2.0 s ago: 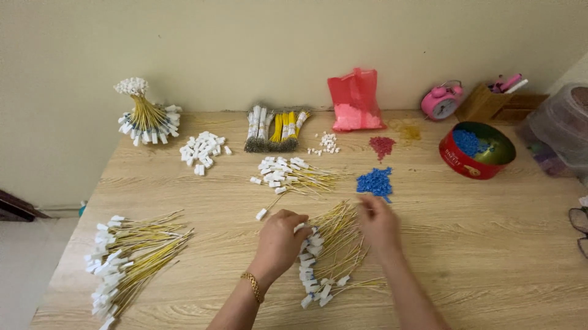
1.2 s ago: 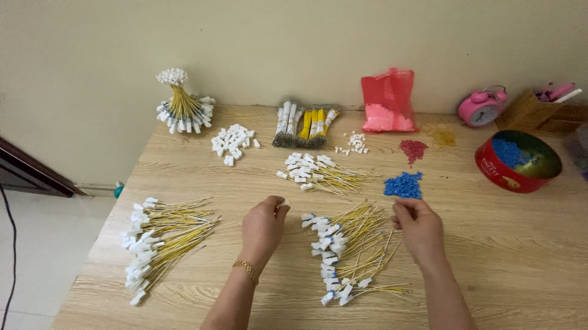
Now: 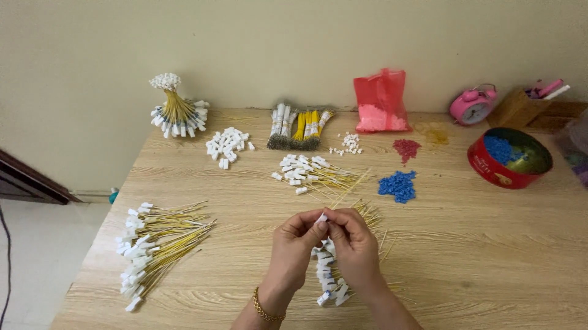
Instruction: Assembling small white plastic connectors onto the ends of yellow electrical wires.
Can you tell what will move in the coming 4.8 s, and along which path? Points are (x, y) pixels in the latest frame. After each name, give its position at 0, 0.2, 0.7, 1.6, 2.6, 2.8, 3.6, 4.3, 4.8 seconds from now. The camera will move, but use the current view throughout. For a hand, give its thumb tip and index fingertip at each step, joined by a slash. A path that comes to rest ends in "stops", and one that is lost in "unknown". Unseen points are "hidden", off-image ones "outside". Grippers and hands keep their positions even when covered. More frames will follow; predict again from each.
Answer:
yellow wire pair with white connector: (307, 190) (307, 190) (307, 192) (280, 206) (331, 204) (331, 205) (333, 205) (336, 208) (341, 207)
small blue plastic clip: hidden hidden hidden (404, 204) (332, 218) (333, 219) (326, 221) (326, 220) (330, 217)
left hand: (323, 224)/(325, 214) (327, 223)/(328, 216) (302, 197)/(299, 189) (273, 217)/(269, 214) (316, 225)/(320, 218) (318, 225)/(321, 219) (322, 229)/(324, 220) (323, 226)/(326, 219) (329, 224)/(331, 217)
right hand: (329, 225)/(323, 215) (339, 223)/(331, 211) (428, 211)/(430, 208) (401, 208)/(406, 208) (338, 217)/(332, 216) (342, 216)/(336, 217) (331, 223)/(327, 219) (328, 228)/(325, 221) (338, 225)/(333, 216)

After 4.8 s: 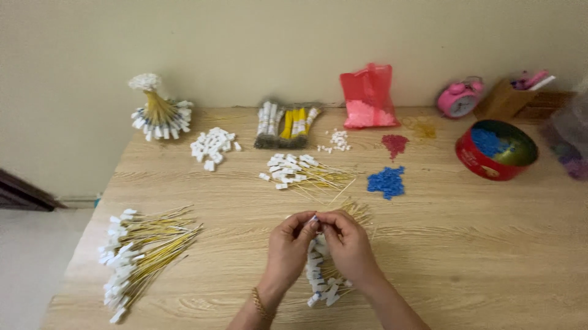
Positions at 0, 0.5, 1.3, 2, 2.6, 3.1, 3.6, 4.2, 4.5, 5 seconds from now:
yellow wire pair with white connector: (287, 186) (289, 187) (296, 209) (317, 201) (325, 207) (313, 224) hidden hidden hidden hidden
yellow wire pair with white connector: hidden hidden (292, 191) (292, 191) (292, 191) (292, 191) (293, 189) (306, 209) (319, 207) (327, 214)
small blue plastic clip: hidden (395, 197) (350, 204) (311, 220) (315, 219) hidden hidden hidden hidden hidden
small blue plastic clip: hidden hidden hidden hidden hidden hidden (386, 194) (337, 212) (321, 218) (319, 219)
left hand: (315, 224)/(318, 216) (289, 203)/(287, 191) (292, 213)/(292, 206) (301, 223)/(305, 211) (312, 227)/(315, 216) (313, 233)/(312, 220) (283, 192)/(280, 186) (295, 217)/(295, 210) (306, 225)/(311, 217) (313, 228)/(319, 220)
right hand: (325, 224)/(320, 215) (393, 200)/(399, 197) (355, 206)/(350, 205) (318, 221)/(314, 216) (318, 230)/(313, 217) (379, 204)/(381, 199) (384, 198)/(395, 202) (344, 213)/(339, 207) (328, 219)/(325, 213) (322, 225)/(319, 217)

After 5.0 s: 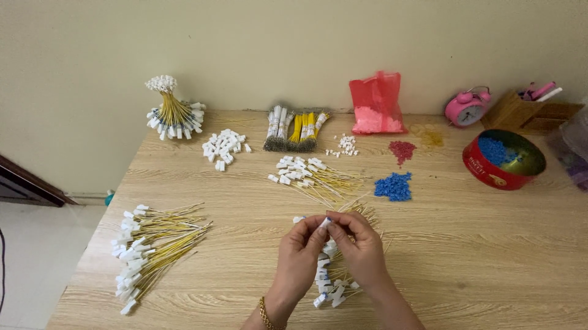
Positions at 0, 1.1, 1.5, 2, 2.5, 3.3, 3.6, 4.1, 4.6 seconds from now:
yellow wire pair with white connector: (277, 179) (277, 179) (279, 185) (277, 208) (321, 216) (341, 208) (331, 228) hidden hidden
yellow wire pair with white connector: hidden hidden (290, 192) (290, 192) (290, 192) (290, 192) (290, 192) (289, 194) (303, 201)
small blue plastic clip: hidden hidden (394, 200) (389, 202) (329, 215) (329, 219) hidden hidden hidden
left hand: (323, 228)/(329, 220) (270, 192)/(268, 176) (275, 189)/(272, 179) (273, 215)/(269, 208) (315, 223)/(316, 212) (328, 228)/(329, 218) (328, 239)/(327, 227) (284, 200)/(280, 187) (291, 214)/(293, 212)
right hand: (331, 225)/(328, 217) (380, 200)/(379, 195) (393, 207)/(395, 202) (389, 204)/(392, 206) (332, 222)/(329, 211) (334, 231)/(329, 212) (375, 216)/(375, 204) (382, 204)/(386, 203) (378, 207)/(387, 206)

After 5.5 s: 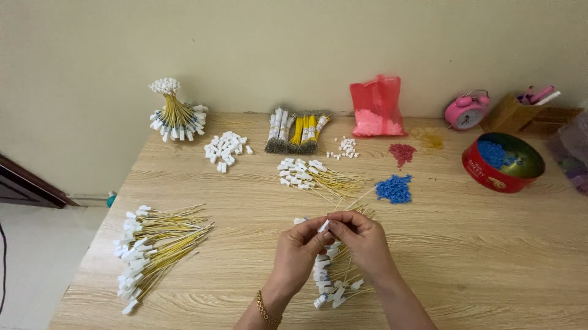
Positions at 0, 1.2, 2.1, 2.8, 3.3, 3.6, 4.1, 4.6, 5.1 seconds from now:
yellow wire pair with white connector: (288, 182) (293, 179) (312, 201) (328, 210) (326, 212) (331, 213) (330, 211) (324, 209) (329, 214)
small blue plastic clip: hidden (390, 197) (347, 214) (338, 223) (337, 227) (327, 227) stops
left hand: (328, 233)/(331, 222) (287, 187)/(288, 178) (294, 220)/(299, 212) (319, 234)/(324, 229) (319, 234)/(324, 230) (322, 236)/(325, 230) (321, 233)/(325, 227) (317, 232)/(320, 225) (324, 237)/(326, 227)
right hand: (332, 224)/(328, 220) (394, 202)/(394, 196) (355, 215)/(348, 208) (344, 227)/(338, 219) (341, 228)/(337, 222) (331, 230)/(328, 221) (331, 227)/(326, 220) (335, 226)/(331, 220) (328, 229)/(326, 224)

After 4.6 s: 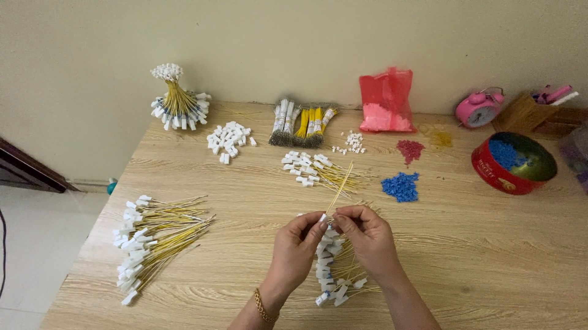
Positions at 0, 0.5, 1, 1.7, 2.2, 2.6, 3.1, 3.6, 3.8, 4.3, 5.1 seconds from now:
yellow wire pair with white connector: (333, 203) (338, 207) (347, 200) hidden hidden hidden hidden hidden hidden hidden hidden
yellow wire pair with white connector: hidden hidden hidden hidden hidden (288, 189) (333, 209) (344, 207) (344, 208) (349, 206) (334, 218)
yellow wire pair with white connector: hidden hidden hidden (320, 179) (314, 184) (310, 191) stops
small blue plastic clip: hidden hidden hidden (401, 199) (394, 199) (361, 210) (343, 215) (345, 217) (351, 212) (340, 217) hidden
left hand: (324, 225)/(327, 219) (331, 231)/(333, 220) (331, 218)/(335, 213) (312, 185)/(311, 178) (306, 190)/(300, 185) (286, 187)/(283, 185) (318, 211)/(323, 208) (321, 217)/(325, 210) (324, 219)/(327, 211) (337, 229)/(339, 219) (333, 223)/(331, 214)
right hand: (342, 219)/(338, 213) (335, 222)/(334, 218) (347, 212)/(340, 205) (400, 204)/(407, 206) (397, 203)/(393, 201) (368, 211)/(364, 206) (344, 216)/(339, 209) (346, 220)/(343, 215) (357, 219)/(361, 217) (345, 219)/(343, 215) (389, 202)/(389, 198)

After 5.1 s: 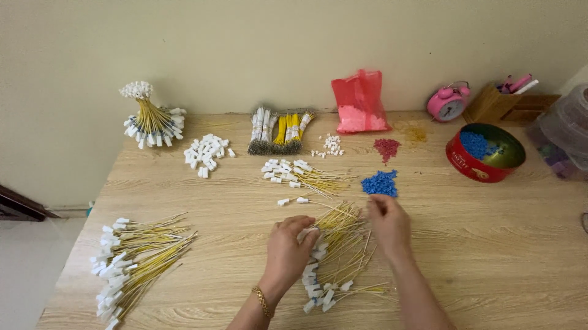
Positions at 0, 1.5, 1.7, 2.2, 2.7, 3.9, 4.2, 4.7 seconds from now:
pile of yellow wires with white and blue connectors: (333, 255) (333, 255) (333, 255) (333, 255) (333, 255) (330, 261) (332, 270) (338, 284)
yellow wire pair with white connector: (289, 200) (320, 210) (327, 215) (330, 206) (329, 213) hidden hidden hidden
left hand: (315, 232)/(312, 223) (303, 231)/(301, 215) (307, 235)/(308, 221) (312, 233)/(320, 224) (311, 232)/(320, 225) (299, 223)/(299, 212) (311, 234)/(306, 215) (308, 218)/(308, 206)
right hand: (370, 205)/(371, 200) (328, 226)/(321, 218) (330, 225)/(324, 219) (327, 226)/(321, 220) (320, 232)/(318, 219) (340, 228)/(329, 221) (318, 237)/(313, 218) outside/(321, 263)

